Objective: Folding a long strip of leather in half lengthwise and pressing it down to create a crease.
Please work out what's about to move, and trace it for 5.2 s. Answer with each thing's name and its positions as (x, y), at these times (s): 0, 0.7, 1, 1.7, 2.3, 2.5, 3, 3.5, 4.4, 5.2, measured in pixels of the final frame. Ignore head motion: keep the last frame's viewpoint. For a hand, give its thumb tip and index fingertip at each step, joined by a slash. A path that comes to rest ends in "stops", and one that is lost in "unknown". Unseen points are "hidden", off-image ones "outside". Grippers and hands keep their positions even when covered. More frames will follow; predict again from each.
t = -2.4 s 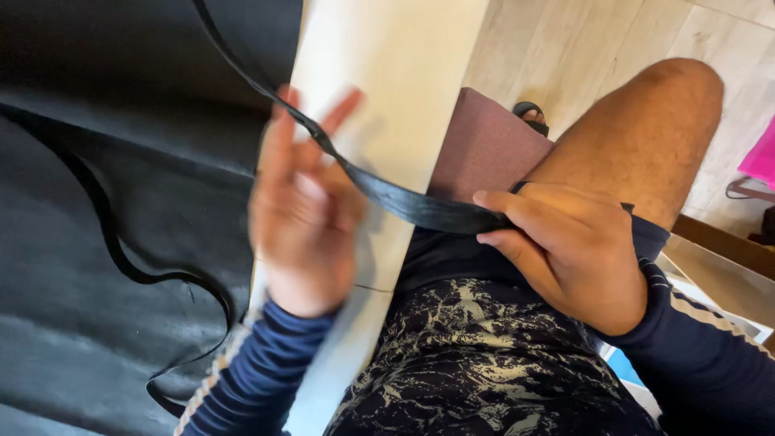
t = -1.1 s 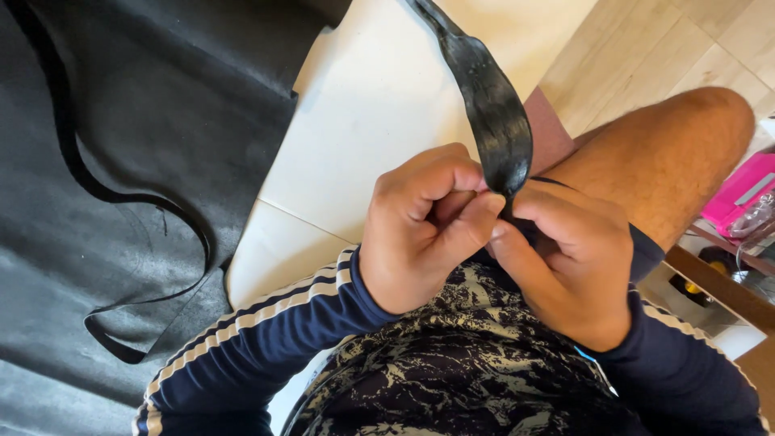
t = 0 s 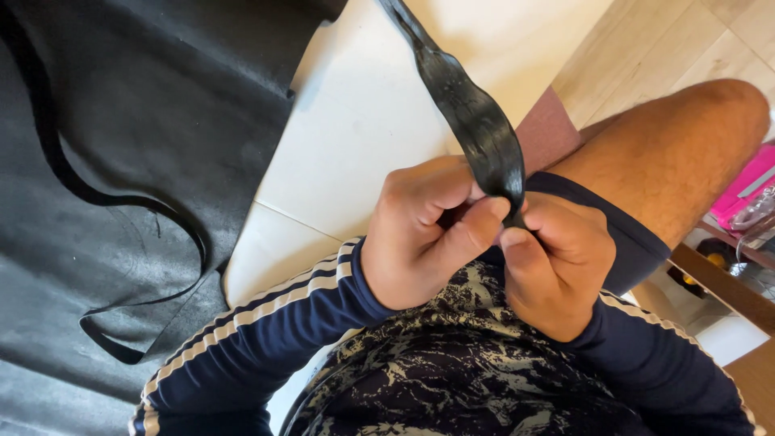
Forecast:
long black leather strip: (477, 124) (487, 125) (478, 118) (465, 125) (477, 103) (489, 99) (521, 84) (557, 86) (551, 89) (555, 103)
left hand: (497, 198)/(481, 225) (503, 196)/(485, 228) (502, 194)/(489, 227) (502, 205)/(505, 208) (493, 186)/(482, 208) (495, 188)/(491, 206) (516, 219)/(479, 230) (512, 222)/(484, 231) (508, 215)/(469, 235) (530, 238)/(489, 252)
right hand: (513, 226)/(512, 247) (521, 223)/(504, 249) (510, 235)/(501, 258) (499, 213)/(486, 229) (520, 203)/(505, 204) (519, 202)/(512, 194) (535, 195)/(524, 173) (526, 198)/(522, 193) (534, 189)/(525, 172) (539, 198)/(538, 204)

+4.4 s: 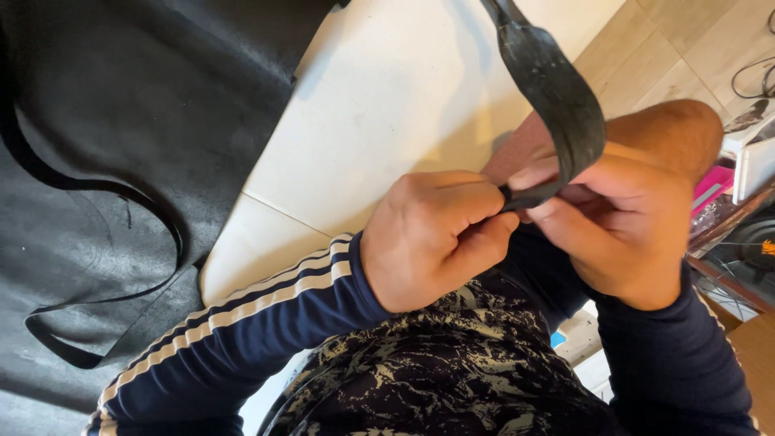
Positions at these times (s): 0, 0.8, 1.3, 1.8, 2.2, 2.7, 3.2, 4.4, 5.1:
long black leather strip: (557, 93) (561, 108) (568, 102) (538, 112) (554, 118) (568, 119) (573, 116) (579, 120) (591, 121)
left hand: (512, 216)/(471, 235) (531, 240)/(488, 253) (533, 228)/(500, 238) (516, 215)/(477, 234) (529, 235)/(495, 246) (522, 240)/(482, 254) (541, 253)/(494, 260) (543, 255)/(496, 268) (518, 231)/(460, 252)
right hand: (530, 192)/(522, 175) (539, 201)/(536, 206) (541, 195)/(541, 204) (505, 227)/(513, 213) (530, 222)/(537, 214) (536, 223)/(530, 215) (533, 226)/(532, 219) (544, 229)/(535, 221) (534, 222)/(525, 214)

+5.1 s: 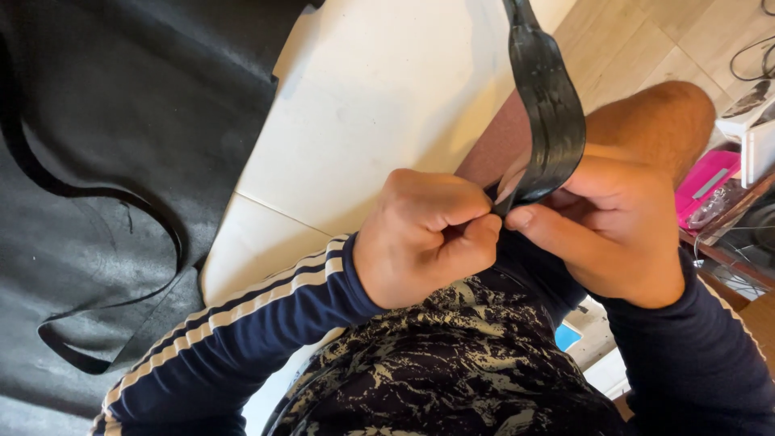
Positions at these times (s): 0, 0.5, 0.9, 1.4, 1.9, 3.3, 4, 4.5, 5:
long black leather strip: (551, 104) (550, 106) (508, 132) (507, 137) (508, 133) (504, 140) (485, 145) (491, 152) (718, 116)
left hand: (490, 214)/(435, 237) (504, 225)/(467, 243) (503, 250)/(467, 276) (499, 253)/(474, 278) (505, 251)/(464, 275) (497, 242)/(479, 256) (474, 250)/(460, 259) (505, 260)/(447, 274) (571, 178)/(595, 185)
right hand: (508, 206)/(502, 199) (498, 220)/(506, 197) (498, 231)/(512, 249) (486, 235)/(486, 238) (505, 230)/(494, 234) (508, 251)/(514, 241) (489, 239)/(495, 242) (508, 243)/(529, 252) outside

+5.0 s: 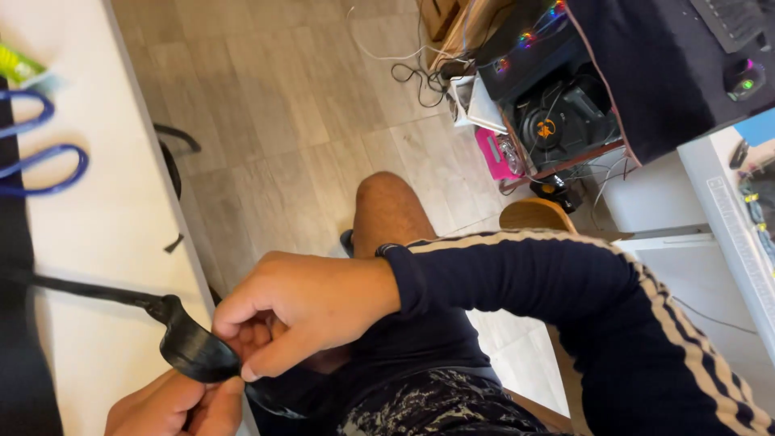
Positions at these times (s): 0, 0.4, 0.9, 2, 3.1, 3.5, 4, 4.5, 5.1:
long black leather strip: (188, 345) (214, 302) (215, 275) (226, 272) (207, 288) (215, 273) (215, 264) (212, 256) (207, 275)
left hand: (230, 384)/(250, 366) (273, 342)/(264, 370) (252, 319)/(256, 342) (265, 325)/(241, 361) (271, 342)/(251, 384) (282, 345)/(286, 349) (279, 338)/(253, 385) (284, 345)/(267, 378) (297, 345)/(300, 356)
right hand: (244, 380)/(255, 360) (279, 335)/(292, 321) (275, 310)/(282, 308) (291, 306)/(289, 305) (278, 340)/(281, 330) (278, 327)/(288, 318) (268, 336)/(286, 323) (270, 338)/(280, 329) (273, 358)/(290, 331)

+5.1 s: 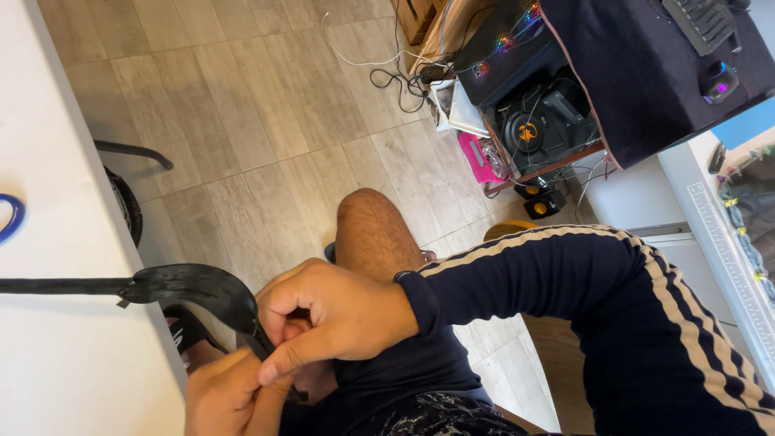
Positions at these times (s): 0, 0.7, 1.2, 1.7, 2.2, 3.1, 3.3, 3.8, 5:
long black leather strip: (200, 286) (192, 299) (198, 301) (199, 319) (211, 294) (205, 321) (209, 319) (196, 281) (201, 307)
left hand: (291, 361)/(294, 371) (306, 357)/(315, 364) (305, 362)/(326, 371) (301, 356)/(306, 339) (245, 357)/(241, 337) (256, 341)/(244, 373) (254, 340)/(245, 374) (223, 338)/(226, 334) (244, 357)/(220, 410)
right hand: (267, 380)/(285, 350) (261, 376)/(296, 348) (260, 377)/(304, 346) (254, 364)/(303, 346) (253, 360)/(288, 347) (262, 350)/(306, 339) (262, 351)/(302, 343) (245, 345)/(257, 356) (263, 352)/(265, 347)

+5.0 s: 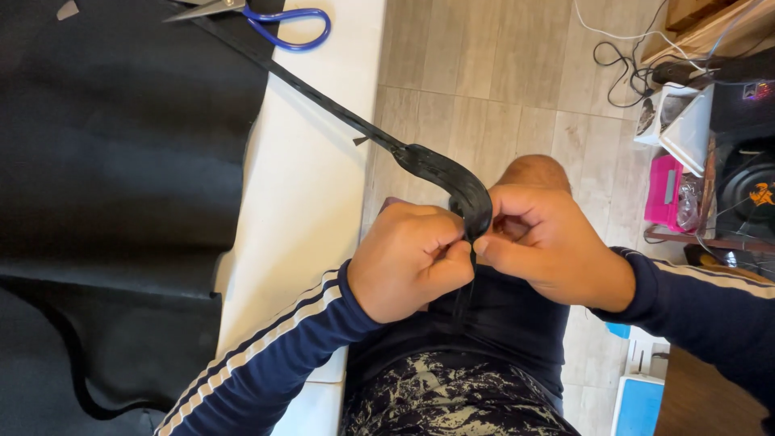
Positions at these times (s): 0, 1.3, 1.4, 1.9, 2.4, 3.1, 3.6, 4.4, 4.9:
long black leather strip: (452, 178) (461, 167) (463, 161) (458, 165) (464, 158) (458, 164) (452, 169) (471, 149) (461, 158)
left hand: (471, 236)/(434, 264) (468, 235)/(455, 249) (466, 235)/(437, 253) (468, 242)/(444, 257) (467, 243)/(432, 257) (469, 242)/(442, 261) (470, 247)/(438, 265) (489, 253)/(451, 270) (479, 246)/(444, 268)
right hand: (468, 243)/(475, 239) (474, 230)/(481, 221) (487, 227)/(475, 216) (484, 228)/(470, 224) (496, 222)/(490, 218) (471, 238)/(468, 232) (472, 239)/(457, 227) (490, 215)/(484, 205) (465, 231)/(484, 235)

